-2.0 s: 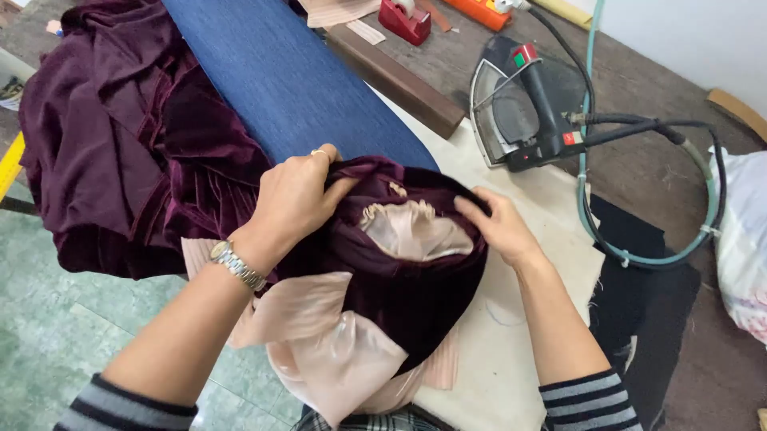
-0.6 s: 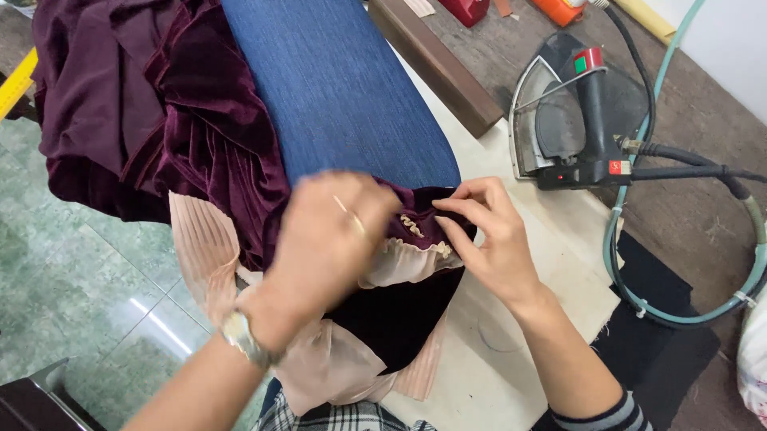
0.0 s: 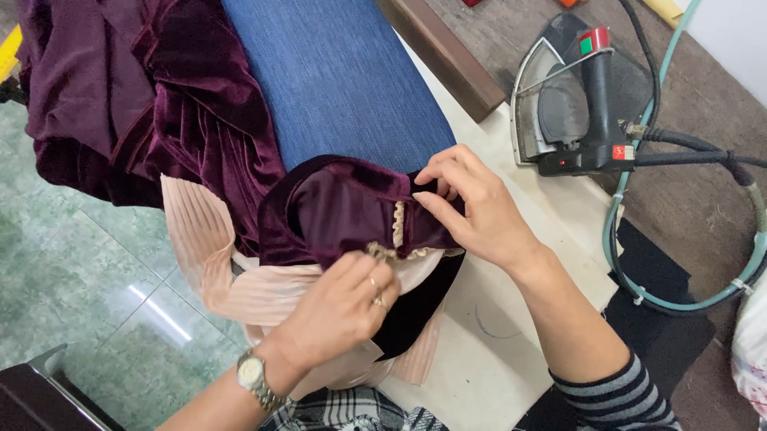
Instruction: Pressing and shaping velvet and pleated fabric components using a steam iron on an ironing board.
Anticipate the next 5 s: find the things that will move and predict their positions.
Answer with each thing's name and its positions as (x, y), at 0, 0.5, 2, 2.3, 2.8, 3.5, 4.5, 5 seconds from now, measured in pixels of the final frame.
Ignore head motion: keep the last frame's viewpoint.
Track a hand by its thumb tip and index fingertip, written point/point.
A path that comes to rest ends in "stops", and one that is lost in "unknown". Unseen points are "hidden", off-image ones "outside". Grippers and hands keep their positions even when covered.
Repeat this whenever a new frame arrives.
burgundy velvet garment with pink pleated bow: (336, 221) (332, 226) (321, 219) (315, 214) (310, 207) (289, 215) (295, 230) (302, 233)
steam iron: (575, 108) (575, 108) (575, 108) (575, 108) (573, 105) (521, 271) (504, 317) (579, 170)
left hand: (395, 284)/(392, 285) (400, 297)/(381, 295) (404, 249)/(400, 199) (402, 250)/(398, 202) (403, 250)/(397, 200) (384, 245)/(379, 207) (325, 199)/(342, 178) (321, 199)/(343, 172)
right hand: (420, 193)/(416, 186) (393, 255)/(397, 186) (441, 251)/(430, 210) (627, 114)/(619, 105) (579, 51)/(579, 82) (547, 239)/(579, 294) (496, 311)/(523, 311) (590, 107)/(594, 147)

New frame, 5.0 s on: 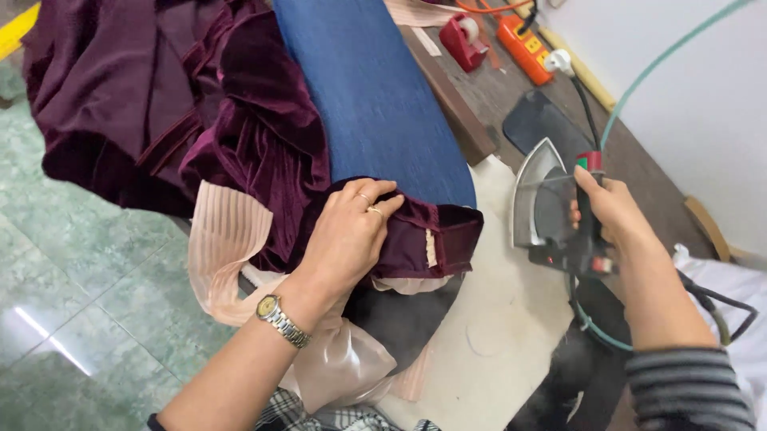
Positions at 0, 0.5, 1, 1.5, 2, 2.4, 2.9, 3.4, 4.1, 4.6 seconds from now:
burgundy velvet garment with pink pleated bow: (360, 245) (352, 253) (370, 272) (375, 237) (364, 220) (377, 220) (373, 221) (380, 224) (385, 217) (385, 221)
steam iron: (563, 213) (538, 189) (557, 190) stops
left hand: (380, 217)/(401, 197) (378, 216)/(371, 166) (404, 265)/(391, 249) (383, 194)/(370, 177) (433, 238)/(442, 222) (420, 249)/(441, 228) (407, 259)/(440, 232) (401, 263)/(448, 242) (414, 264)/(465, 242) (399, 259)/(448, 227)
right hand: (575, 167)/(577, 196) (535, 157)/(541, 141) (483, 234)/(487, 229) (482, 181)/(486, 177) (479, 186)/(489, 181) (439, 291)/(442, 279) (420, 282)/(417, 282) (450, 284)/(443, 280) (512, 232)/(500, 207) (477, 236)/(483, 200)

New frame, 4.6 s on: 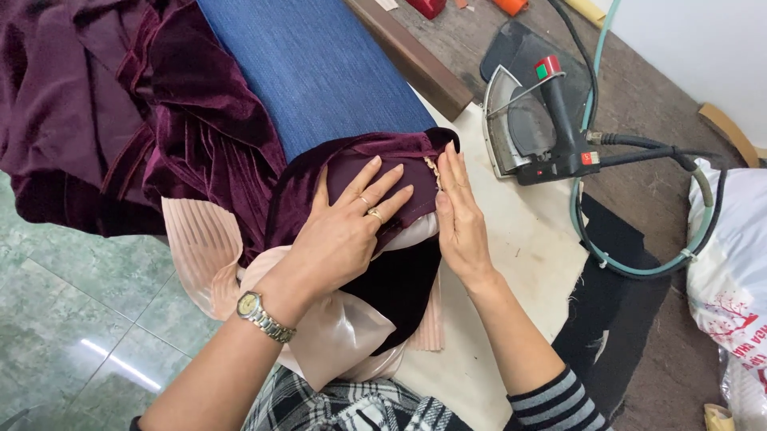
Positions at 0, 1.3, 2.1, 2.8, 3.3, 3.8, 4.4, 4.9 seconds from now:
burgundy velvet garment with pink pleated bow: (342, 198) (320, 200) (314, 205) (316, 220) (310, 225) (325, 223) (321, 252) (336, 267)
steam iron: (538, 125) (550, 145) (481, 218) (553, 224) (449, 251) (559, 139) (542, 112) (542, 112)
left hand: (365, 234)/(409, 190) (376, 204)/(396, 190) (347, 220)/(357, 186) (330, 221)/(361, 183) (325, 222)/(360, 187) (326, 222)/(361, 181) (320, 211)/(327, 170) (319, 276)/(311, 253)
right hand: (442, 193)/(441, 154) (576, 87)/(577, 138) (487, 213)/(537, 213) (567, 220)/(585, 201) (463, 273)/(489, 257) (569, 93)/(583, 127) (440, 127)/(441, 86) (436, 210)/(441, 205)

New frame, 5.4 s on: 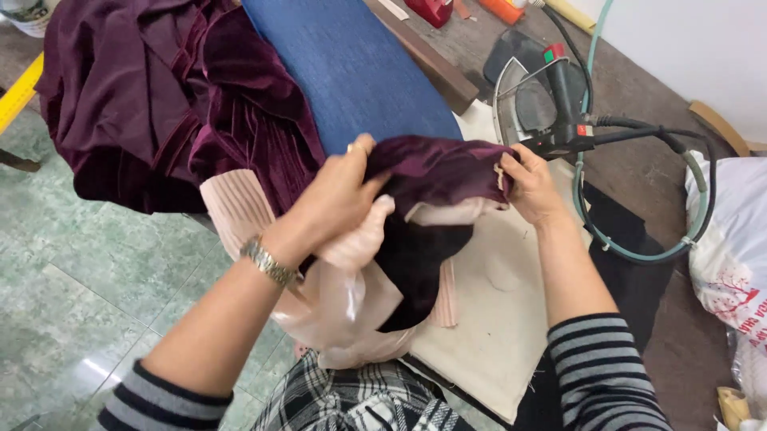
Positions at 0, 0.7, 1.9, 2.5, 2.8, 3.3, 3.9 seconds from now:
burgundy velvet garment with pink pleated bow: (395, 215) (394, 204) (390, 198) (396, 182) (395, 181) (389, 173) (381, 181)
left hand: (391, 179)/(380, 160) (407, 145)/(419, 126) (385, 209)/(380, 217) (397, 192)/(397, 185) (378, 201)/(389, 157) (373, 204)/(383, 150) (349, 198)/(374, 150)
right hand: (499, 155)/(500, 159) (445, 215)/(436, 214) (437, 213)/(435, 217) (476, 104)/(466, 99) (474, 93)/(479, 113) (482, 90)/(469, 78) (405, 198)/(393, 140)

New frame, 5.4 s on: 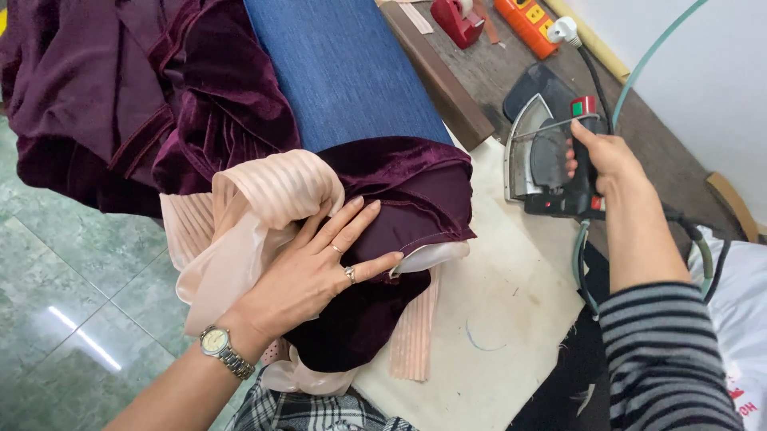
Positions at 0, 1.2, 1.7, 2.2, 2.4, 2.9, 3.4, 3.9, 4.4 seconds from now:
burgundy velvet garment with pink pleated bow: (366, 233) (340, 249) (338, 251) (341, 248) (335, 251) (351, 296) (280, 414) outside (221, 417)
steam iron: (557, 159) (455, 273) (586, 284) (558, 160) stops
left hand: (332, 267)/(402, 254) (311, 246)/(348, 214) (316, 245)/(356, 215) (316, 241)/(355, 212) (315, 239)/(354, 212) (380, 287)/(410, 250) outside/(370, 424) outside outside
right hand: (570, 120)/(570, 143) (432, 329)/(481, 292) (601, 229)/(646, 293) (565, 109)/(570, 136) (565, 110)/(591, 100) (493, 255)/(494, 260) (481, 351)/(478, 319) (351, 401)/(352, 388) (320, 413)/(338, 403)

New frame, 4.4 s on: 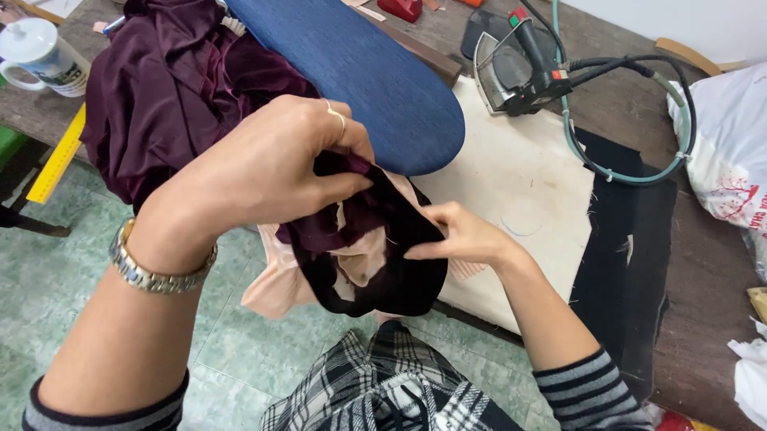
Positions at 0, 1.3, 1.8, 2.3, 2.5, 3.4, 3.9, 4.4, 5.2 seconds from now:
burgundy velvet garment with pink pleated bow: (348, 233) (409, 205) (410, 178) (413, 166) (418, 167) (424, 168) (428, 154) (422, 159) (415, 154)
left hand: (361, 184)/(365, 179) (382, 158)/(377, 152) (391, 127)/(381, 117) (443, 155)/(447, 140) (444, 161)/(442, 161) (433, 157)/(435, 121) (432, 139)/(421, 105) (424, 163)/(420, 112) (425, 164)/(427, 106)
right hand: (407, 256)/(417, 244) (480, 124)/(476, 119) (466, 94)/(464, 90) (456, 94)/(448, 93) (452, 90)/(444, 88) (479, 97)/(473, 91) (449, 122)/(439, 96) (452, 122)/(441, 96) (519, 41)/(540, 38)

